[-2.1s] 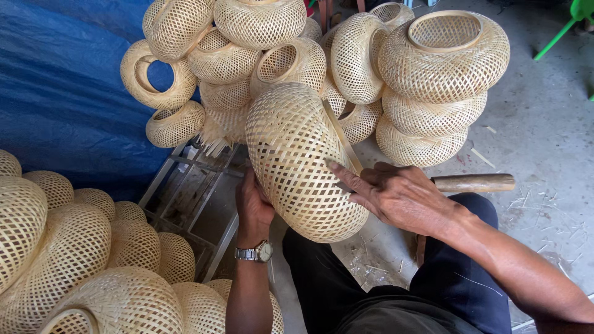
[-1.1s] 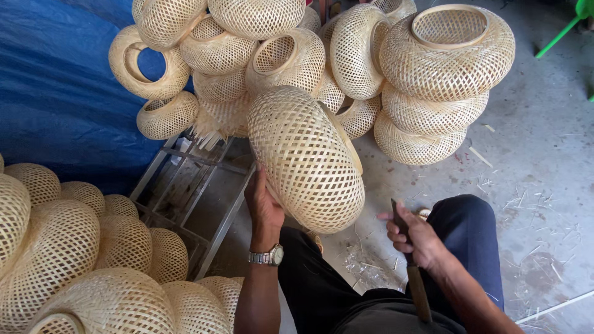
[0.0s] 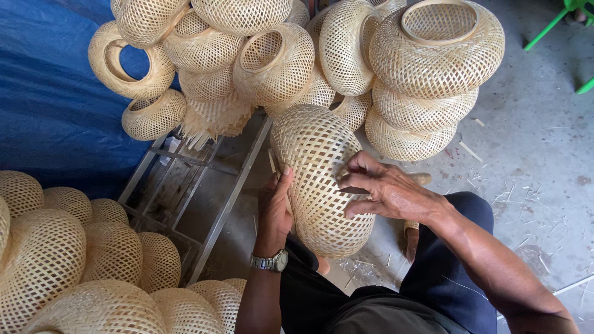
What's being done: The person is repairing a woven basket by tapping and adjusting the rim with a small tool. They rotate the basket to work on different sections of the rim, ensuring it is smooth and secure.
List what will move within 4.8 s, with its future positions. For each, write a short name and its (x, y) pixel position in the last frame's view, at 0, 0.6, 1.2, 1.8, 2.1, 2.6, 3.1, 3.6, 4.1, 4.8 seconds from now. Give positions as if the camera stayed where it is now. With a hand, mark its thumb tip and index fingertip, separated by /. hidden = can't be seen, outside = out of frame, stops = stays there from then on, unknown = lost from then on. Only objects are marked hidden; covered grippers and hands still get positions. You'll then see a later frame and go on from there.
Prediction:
round woven bamboo basket: (320, 181) (312, 173) (273, 175) (264, 190) (260, 195) (259, 197) (254, 198) (257, 199) (283, 199) (286, 201)
knife with wooden handle: (388, 185) (388, 203) (388, 219) hidden hidden hidden hidden hidden (356, 169) (358, 169)
left hand: (286, 169)/(293, 162) (292, 169)/(291, 159) (298, 196)/(292, 170) (287, 219)/(281, 196) (287, 222)/(279, 201) (287, 222)/(276, 204) (264, 222)/(259, 206) (260, 226)/(254, 206) (264, 213)/(269, 197) (269, 206)/(276, 196)
right hand: (350, 222)/(338, 188) (365, 184)/(366, 163) (349, 201)/(355, 157) (323, 210)/(320, 190) (316, 213)/(314, 193) (314, 215)/(312, 197) (326, 215)/(323, 188) (316, 219)/(313, 194) (327, 205)/(301, 187) (334, 203)/(311, 181)

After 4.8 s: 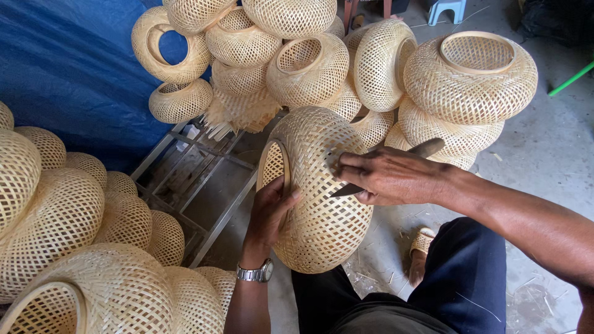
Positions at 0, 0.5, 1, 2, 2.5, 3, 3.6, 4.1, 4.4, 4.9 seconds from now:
round woven bamboo basket: (314, 189) (315, 189) (316, 190) (300, 188) (307, 193) (303, 151) (302, 135) (300, 163) (307, 181) (310, 187)
knife with wooden handle: (389, 169) (388, 172) (389, 171) (404, 217) (413, 230) (412, 264) (410, 258) (392, 201) (373, 183) (363, 181)
left hand: (298, 191)/(303, 184) (298, 192)/(304, 183) (302, 196)/(305, 194) (314, 221)/(315, 207) (253, 178)/(277, 166) (279, 121)/(283, 111) (272, 120)/(278, 106) (269, 133)/(274, 123) (278, 141)/(284, 132) (282, 148)/(290, 144)
right hand: (360, 197)/(342, 174) (362, 200)/(342, 177) (352, 198)/(340, 179) (350, 195)/(355, 152) (366, 218)/(372, 165) (402, 216)/(390, 218) (397, 224)/(386, 223) (363, 197)/(357, 182) (339, 195)/(328, 178) (339, 202)/(321, 181)

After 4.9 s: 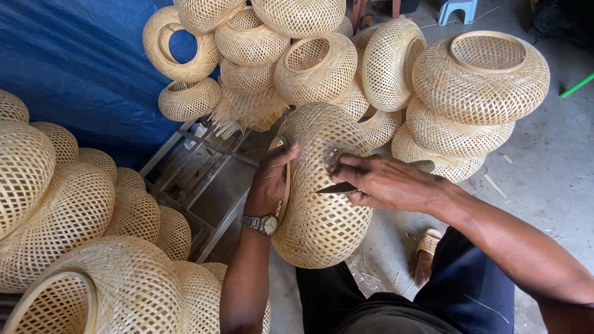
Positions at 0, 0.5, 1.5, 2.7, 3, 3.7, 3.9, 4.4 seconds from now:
right hand: (352, 199)/(334, 178) (352, 205)/(338, 180) (355, 194)/(343, 182) (371, 186)/(346, 177) (358, 196)/(346, 183) (364, 196)/(340, 188) (354, 200)/(339, 190) (368, 197)/(341, 190)

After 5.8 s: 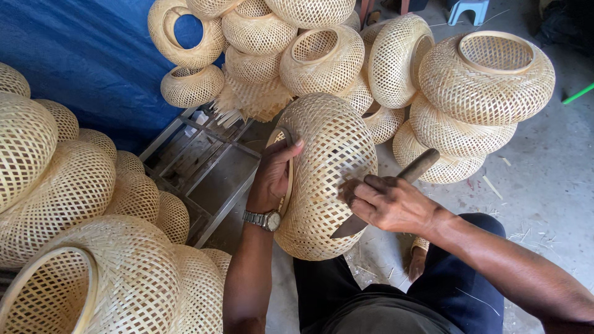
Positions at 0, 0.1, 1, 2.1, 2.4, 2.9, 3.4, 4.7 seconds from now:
round woven bamboo basket: (323, 175) (323, 176) (308, 164) (320, 168) (320, 175) (330, 178) (296, 164) (320, 169)
knife with wooden handle: (386, 193) (386, 193) (423, 207) (433, 198) (441, 195) (439, 196) (439, 184) (384, 189)
left hand: (298, 141)/(304, 135) (299, 141)/(305, 135) (283, 134)/(284, 124) (278, 140)/(283, 131) (285, 141)/(291, 133) (294, 139)/(303, 133) (274, 127)/(274, 120) (286, 130)/(289, 121)
right hand: (366, 204)/(365, 201) (365, 204)/(363, 200) (378, 208)/(372, 177) (373, 203)/(357, 167) (382, 200)/(354, 180) (386, 203)/(364, 188) (391, 167)/(383, 145) (347, 205)/(337, 185)

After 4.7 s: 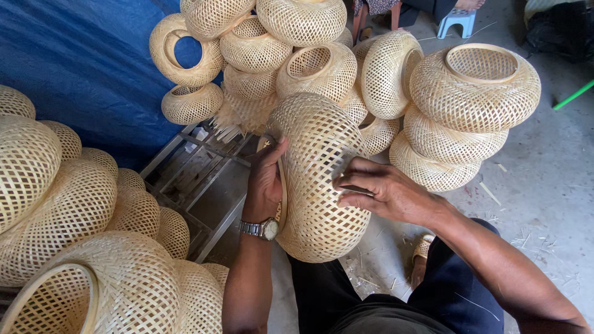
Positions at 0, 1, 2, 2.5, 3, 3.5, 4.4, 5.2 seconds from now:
round woven bamboo basket: (317, 176) (316, 170) (302, 160) (298, 156) (291, 153) (293, 171) (299, 179) (305, 172)
knife with wooden handle: (379, 193) (401, 184) hidden hidden hidden hidden hidden (386, 197)
left hand: (283, 139)/(285, 130) (270, 144)/(279, 134) (282, 158)/(280, 145) (288, 162)/(281, 145) (296, 170)/(285, 153) (294, 182)/(285, 165) (296, 187)/(288, 171) (282, 180)/(281, 161)
right hand: (343, 210)/(333, 190) (364, 181)/(359, 172) (341, 194)/(345, 179) (345, 196)/(347, 183) (338, 199)/(343, 187) (341, 194)/(339, 182) (344, 195)/(343, 187) (350, 198)/(345, 186)

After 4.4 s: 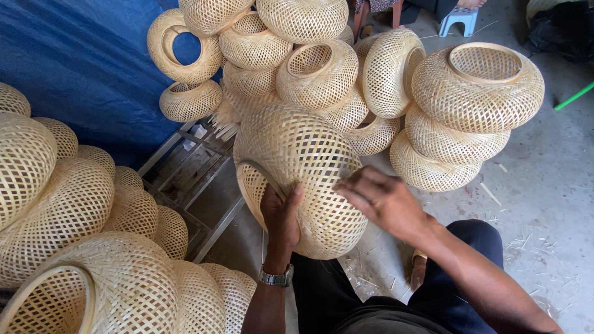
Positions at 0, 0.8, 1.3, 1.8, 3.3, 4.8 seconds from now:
round woven bamboo basket: (301, 180) (307, 173) (321, 187) (318, 183) (306, 173) (305, 179)
knife with wooden handle: hidden (390, 200) (379, 193) (393, 184) (385, 211) (382, 184)
left hand: (297, 188)/(290, 171) (284, 181)/(282, 161) (287, 178)/(296, 163) (279, 175)/(287, 160) (277, 178)/(281, 158) (293, 186)/(292, 162)
right hand: (346, 197)/(345, 188) (353, 200)/(347, 188) (342, 216)/(334, 192) (358, 185)/(353, 180) (346, 207)/(343, 199) (348, 194)/(338, 179)

